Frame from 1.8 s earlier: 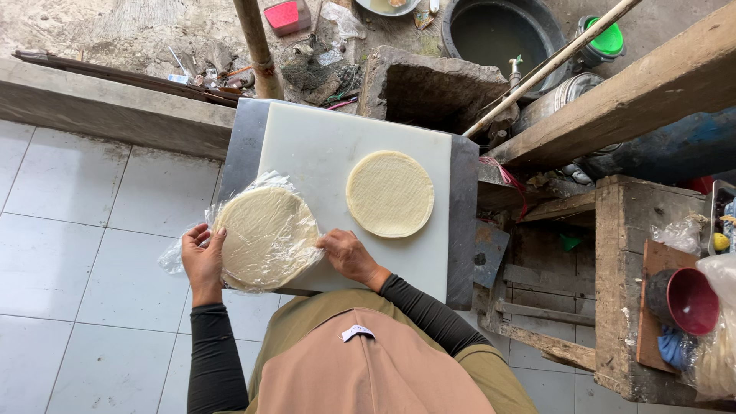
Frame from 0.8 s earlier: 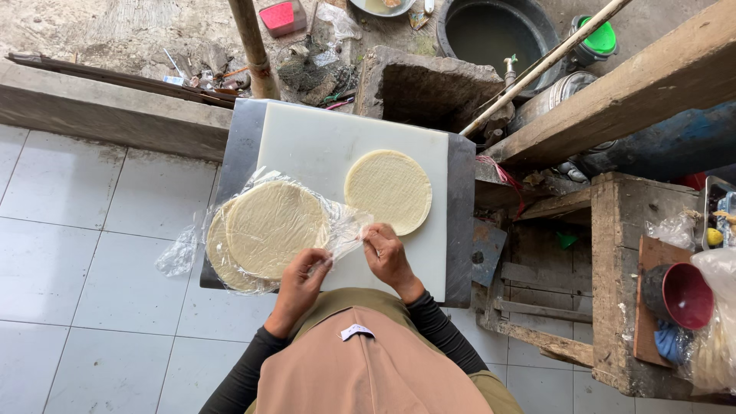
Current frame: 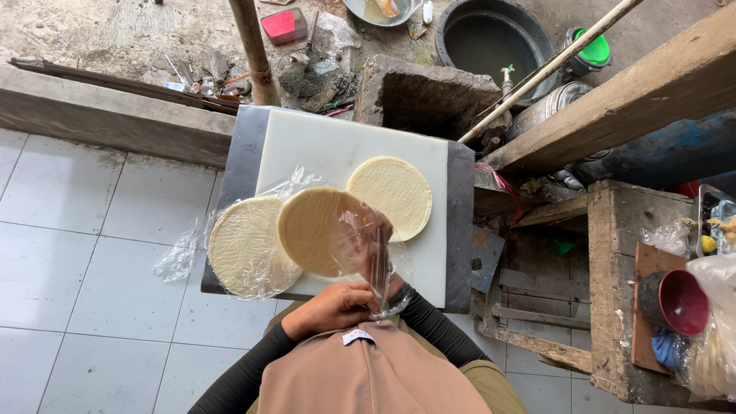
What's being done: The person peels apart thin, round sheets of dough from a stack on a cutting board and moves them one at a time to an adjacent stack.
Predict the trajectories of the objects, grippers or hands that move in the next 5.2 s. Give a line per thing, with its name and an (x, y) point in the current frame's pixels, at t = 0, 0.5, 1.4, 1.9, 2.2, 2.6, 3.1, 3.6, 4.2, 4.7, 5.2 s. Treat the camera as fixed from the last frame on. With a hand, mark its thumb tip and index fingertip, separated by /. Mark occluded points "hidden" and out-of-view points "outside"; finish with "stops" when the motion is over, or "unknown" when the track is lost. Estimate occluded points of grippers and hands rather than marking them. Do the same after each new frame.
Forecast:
clear plastic wrap: (351, 241) (361, 258) (381, 265) (382, 264) (362, 257) (373, 222) (378, 216) (321, 214) (345, 210) (365, 186) (369, 189)
thick stack of round dough sheets: (324, 232) (332, 247) (335, 268) (342, 275) (338, 270) (335, 215) (352, 200) (319, 217) (346, 215) (364, 186) (378, 194)
left hand: (371, 319)/(373, 313) (314, 232)/(313, 227) (320, 239)/(322, 251) (350, 255)/(342, 255) (331, 236)/(321, 236) (405, 283)/(396, 254) (403, 265)/(378, 230) (291, 182)/(293, 194) (328, 218)/(322, 218) (371, 240)/(365, 241) (321, 220)/(317, 223)
right hand: (342, 240)/(351, 213) (357, 249)/(364, 228) (365, 266)/(360, 251) (358, 278)/(350, 260) (357, 270)/(359, 254) (363, 249)/(368, 219) (354, 234)/(354, 216) (348, 244)/(346, 233) (380, 230)/(385, 222) (399, 217)/(401, 212) (425, 213)/(426, 209)

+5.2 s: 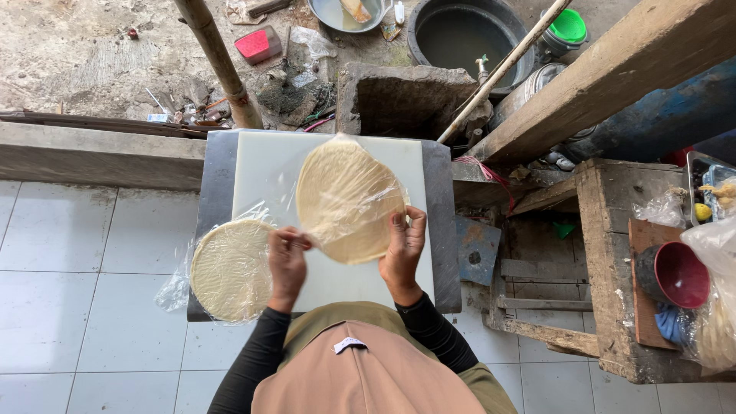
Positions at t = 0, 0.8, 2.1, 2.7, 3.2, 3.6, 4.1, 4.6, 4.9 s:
clear plastic wrap: (339, 198) (215, 241) (261, 254) (270, 236) (257, 226) stops
thick stack of round dough sheets: (350, 202) (397, 242) (395, 238) (402, 220) (385, 226) (378, 223) (339, 221) (345, 227) (340, 223)
left hand: (299, 233)/(294, 237) (141, 283)/(141, 282) (236, 295)/(229, 280) (285, 259)/(270, 235) (309, 252)/(302, 232) (324, 260)/(316, 239) (339, 257)/(341, 232) (343, 259)/(341, 233) (348, 265)/(341, 231)
right hand: (397, 216)/(399, 211) (440, 233)/(440, 230) (442, 234)/(443, 231) (449, 222)/(450, 219) (436, 225)/(436, 222) (422, 233)/(422, 229) (355, 260)/(351, 236) (359, 256)/(356, 244) (358, 265)/(356, 252)

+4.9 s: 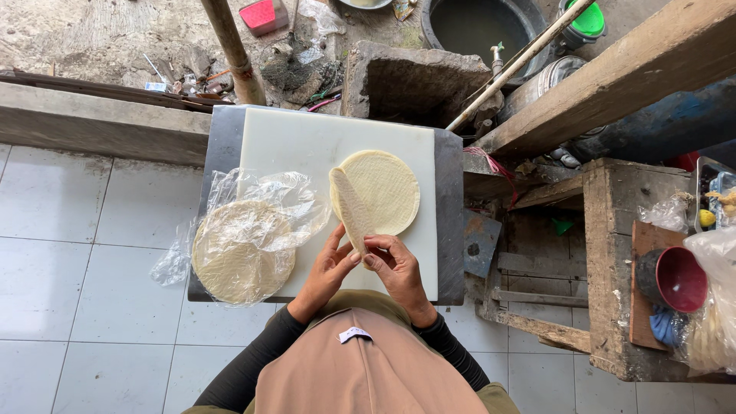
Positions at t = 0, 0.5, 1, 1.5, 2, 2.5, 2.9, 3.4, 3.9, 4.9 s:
thick stack of round dough sheets: (351, 213) (351, 211) (351, 214) (346, 222) (297, 225) (249, 226) (249, 216) stops
thin stack of round dough sheets: hidden hidden hidden hidden (394, 210) (441, 218) (345, 225) (341, 230) stops
left hand: (356, 256)/(349, 220) (353, 251)/(357, 247) (355, 252)/(354, 243) (343, 242)/(340, 239) (254, 232)/(251, 233) (219, 246)/(197, 241) (342, 253)/(340, 236) (332, 253)/(338, 247) (333, 254)/(339, 251) (335, 254)/(337, 253)
right hand: (367, 257)/(366, 243) (363, 256)/(364, 241) (368, 246)/(367, 240) (375, 235)/(382, 225) (441, 213)/(435, 213) (467, 212)/(463, 208) (375, 230)/(370, 230) (345, 250)/(347, 239) (344, 254)/(346, 242) (347, 252)/(347, 250)

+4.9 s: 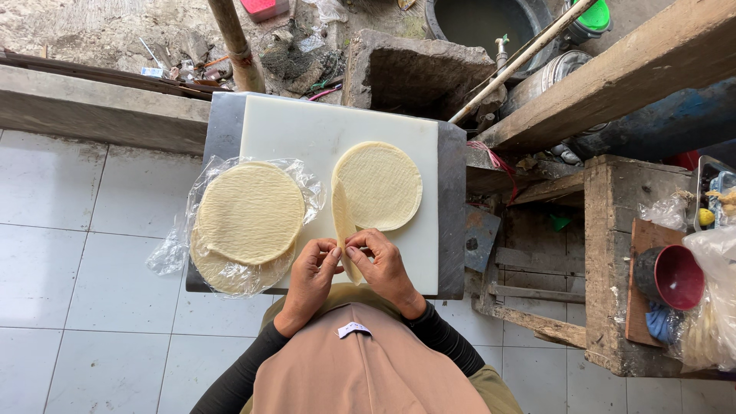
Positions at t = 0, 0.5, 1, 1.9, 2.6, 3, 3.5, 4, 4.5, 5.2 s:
thin stack of round dough sheets: (344, 228) (347, 227) (348, 227) (313, 226) (250, 223) stops
single round dough sheet: hidden hidden hidden (406, 217) (451, 189) (339, 233) (351, 235) (348, 238) (341, 243) (349, 238)
left hand: (337, 251)/(339, 250) (341, 250)/(339, 248) (340, 244)/(334, 243) (259, 219)/(263, 218) (225, 227)/(199, 220) (304, 232)/(313, 231) (339, 246)/(342, 241) (333, 243)/(336, 246) (353, 259)/(355, 259) (352, 244)/(350, 249)
right hand: (350, 249)/(350, 247) (354, 247)/(353, 243) (351, 244)/(356, 240) (450, 209)/(445, 212) (428, 203)/(427, 199) (330, 272)/(322, 268) (352, 247)/(355, 236) (354, 253)/(355, 241) (359, 254)/(360, 253) (357, 247)/(357, 244)

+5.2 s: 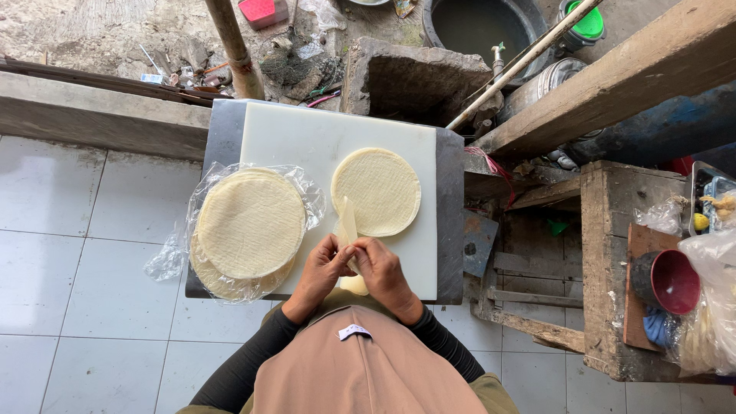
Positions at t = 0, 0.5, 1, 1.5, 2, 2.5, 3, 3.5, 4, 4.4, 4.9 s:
single round dough sheet: (348, 239) (352, 234) (351, 234) (355, 234) (359, 234) (396, 229) (443, 212) (361, 194) (368, 198) stops
single round dough sheet: hidden hidden hidden hidden hidden (315, 232) (230, 238) (237, 245) (247, 251) (255, 252) (283, 260)
left hand: (351, 245)/(349, 251) (340, 242)/(333, 240) (344, 238)/(346, 237) (322, 219)/(327, 223) (322, 217)/(327, 223) (270, 210)/(273, 214) (192, 233)/(202, 228) (209, 241)/(218, 235) (225, 242)/(234, 235) (233, 241)/(243, 234) (272, 238)/(279, 228)
right hand: (357, 249)/(356, 245) (375, 233)/(374, 234) (355, 235)/(357, 233) (383, 221)/(378, 225) (386, 217)/(381, 223) (433, 212)/(426, 219) (462, 195)/(453, 198) (400, 173)/(395, 172) (396, 173)/(398, 170) (404, 175)/(405, 172) (395, 180)/(407, 169)

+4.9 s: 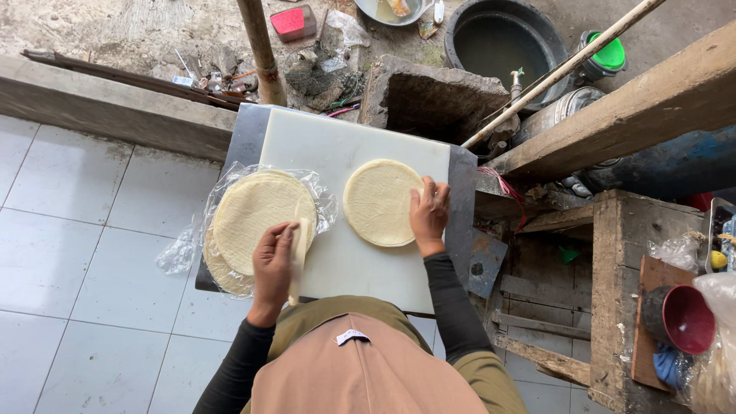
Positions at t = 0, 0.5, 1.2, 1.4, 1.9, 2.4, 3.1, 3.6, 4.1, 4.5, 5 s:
thin stack of round dough sheets: (263, 221) (263, 221) (263, 221) (263, 221) (263, 221) (266, 219) (314, 222) (361, 236) (361, 236) (359, 233) (355, 234)
single round dough sheet: (299, 253) (374, 237) (373, 197) (379, 198) (384, 200) (392, 201) stops
left hand: (288, 234)/(295, 225) (385, 280)/(389, 263) (318, 243)/(323, 239) (305, 240)/(308, 235) (241, 233)/(235, 229) (235, 235)/(212, 224) (322, 242)/(320, 235) (352, 253)/(351, 245) (350, 250)/(353, 247) stops
right hand: (409, 189)/(422, 179) (388, 231)/(377, 225) (403, 191)/(401, 186) (409, 194)/(408, 188) (416, 200)/(424, 191) (418, 207)/(434, 192) (340, 256)/(341, 235) (359, 256)/(357, 249) (359, 257)/(358, 251) (361, 256)/(364, 256) (367, 248)/(369, 241)

